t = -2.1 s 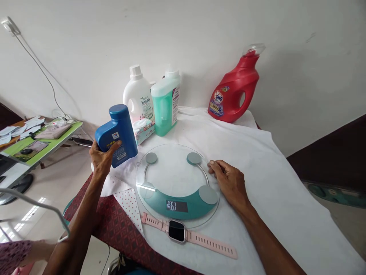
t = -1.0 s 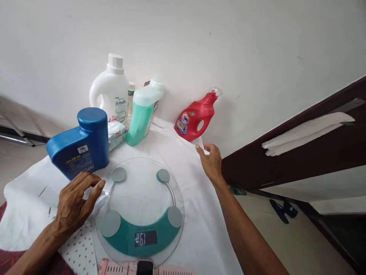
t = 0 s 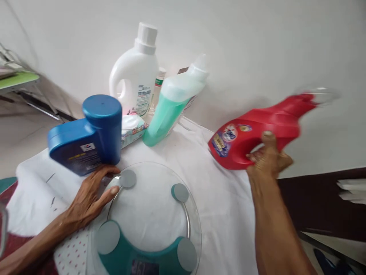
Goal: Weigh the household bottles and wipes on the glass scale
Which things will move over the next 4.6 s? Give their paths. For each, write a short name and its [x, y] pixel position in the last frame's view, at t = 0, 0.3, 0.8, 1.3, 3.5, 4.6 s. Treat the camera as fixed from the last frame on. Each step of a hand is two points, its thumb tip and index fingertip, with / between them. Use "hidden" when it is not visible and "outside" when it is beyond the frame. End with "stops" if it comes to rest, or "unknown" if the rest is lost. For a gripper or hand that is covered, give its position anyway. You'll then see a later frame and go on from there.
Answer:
red OMO detergent bottle: [268, 142] [307, 176] outside outside [229, 222] [229, 222]
left hand: [116, 183]/[119, 173] [118, 187]/[119, 174] [115, 190]/[118, 176] [115, 189]/[118, 176] [111, 189]/[121, 176] [118, 200]/[125, 179]

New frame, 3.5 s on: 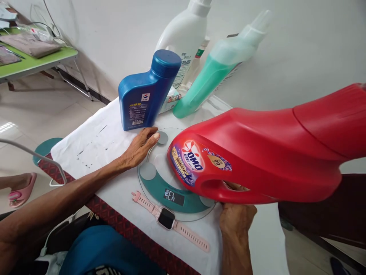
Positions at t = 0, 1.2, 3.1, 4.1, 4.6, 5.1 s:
blue plastic bottle: [146, 93] [146, 93] [146, 93] [194, 78] [243, 158] [250, 161]
red OMO detergent bottle: [263, 153] [263, 153] [112, 119] [110, 108] stops
left hand: [159, 133]/[160, 132] [165, 141]/[165, 133] [177, 251]/[165, 233] [184, 266]/[165, 216] [182, 209]/[175, 188] [179, 191]/[178, 172]
right hand: [225, 183]/[226, 190] outside/[271, 180] [143, 122]/[144, 145] [187, 36]/[207, 52] [272, 128]/[291, 151] outside/[302, 164]

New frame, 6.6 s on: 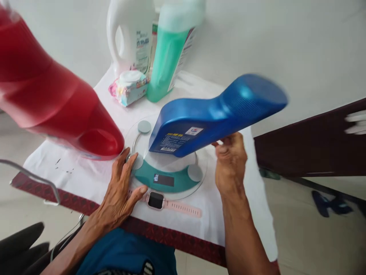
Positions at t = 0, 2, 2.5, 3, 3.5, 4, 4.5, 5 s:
translucent green detergent bottle: [173, 50] [173, 50] [180, 57] [230, 58] [234, 99] [230, 101] [226, 103] [226, 103]
right hand: [219, 144]/[217, 127] [159, 44]/[165, 55] [176, 24]/[176, 54] outside/[260, 59] unknown

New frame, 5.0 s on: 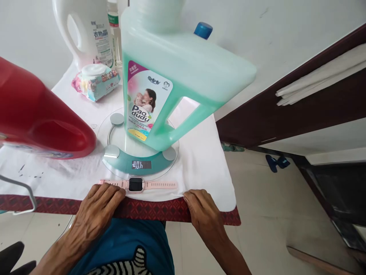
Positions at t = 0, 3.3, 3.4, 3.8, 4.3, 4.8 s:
translucent green detergent bottle: [172, 80] hidden [204, 61] stops
round glass scale: [139, 147] [139, 147] [139, 147] [140, 148] [145, 143] [145, 142]
left hand: [110, 195]/[125, 195] [117, 180]/[106, 144] [117, 182]/[103, 144] [118, 187]/[98, 144] [123, 180]/[103, 134] [128, 173]/[108, 133]

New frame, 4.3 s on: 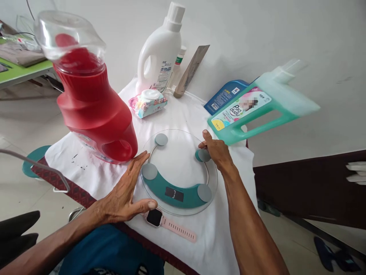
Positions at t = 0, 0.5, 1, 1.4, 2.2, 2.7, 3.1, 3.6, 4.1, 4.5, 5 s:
colorful pack of wet wipes: [148, 102] [148, 102] [141, 106] [145, 104] [189, 153] [196, 158] [196, 158] [196, 158] [196, 158] [188, 153] [230, 147]
left hand: [155, 205]/[150, 154] [157, 197]/[151, 152] [155, 202]/[147, 155] [154, 195]/[145, 152] [156, 189]/[150, 151] [154, 188]/[151, 151] [148, 197]/[150, 154] [153, 197]/[153, 155] [150, 188]/[147, 154] stops
right hand: [203, 128]/[199, 149] [197, 131]/[201, 148] [149, 110]/[137, 90] [148, 107]/[143, 96] [184, 163]/[194, 134] [238, 175]/[218, 169] [232, 177]/[218, 170] [229, 173]/[217, 169] [202, 174]/[230, 151] [182, 166]/[195, 143] [222, 146]/[243, 138]

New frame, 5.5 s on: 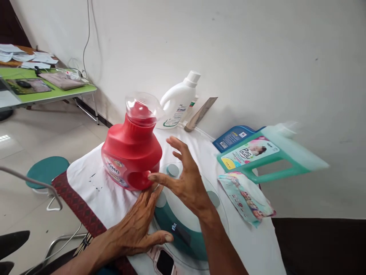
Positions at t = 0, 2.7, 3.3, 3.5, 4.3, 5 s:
red OMO detergent bottle: [133, 150] [133, 150] [133, 150] [133, 150] [133, 150] [244, 193]
left hand: [171, 240]/[164, 185] [166, 225]/[159, 177] [154, 189]/[152, 171] [153, 178]/[154, 170] [158, 164]/[159, 166] [161, 176]/[158, 171]

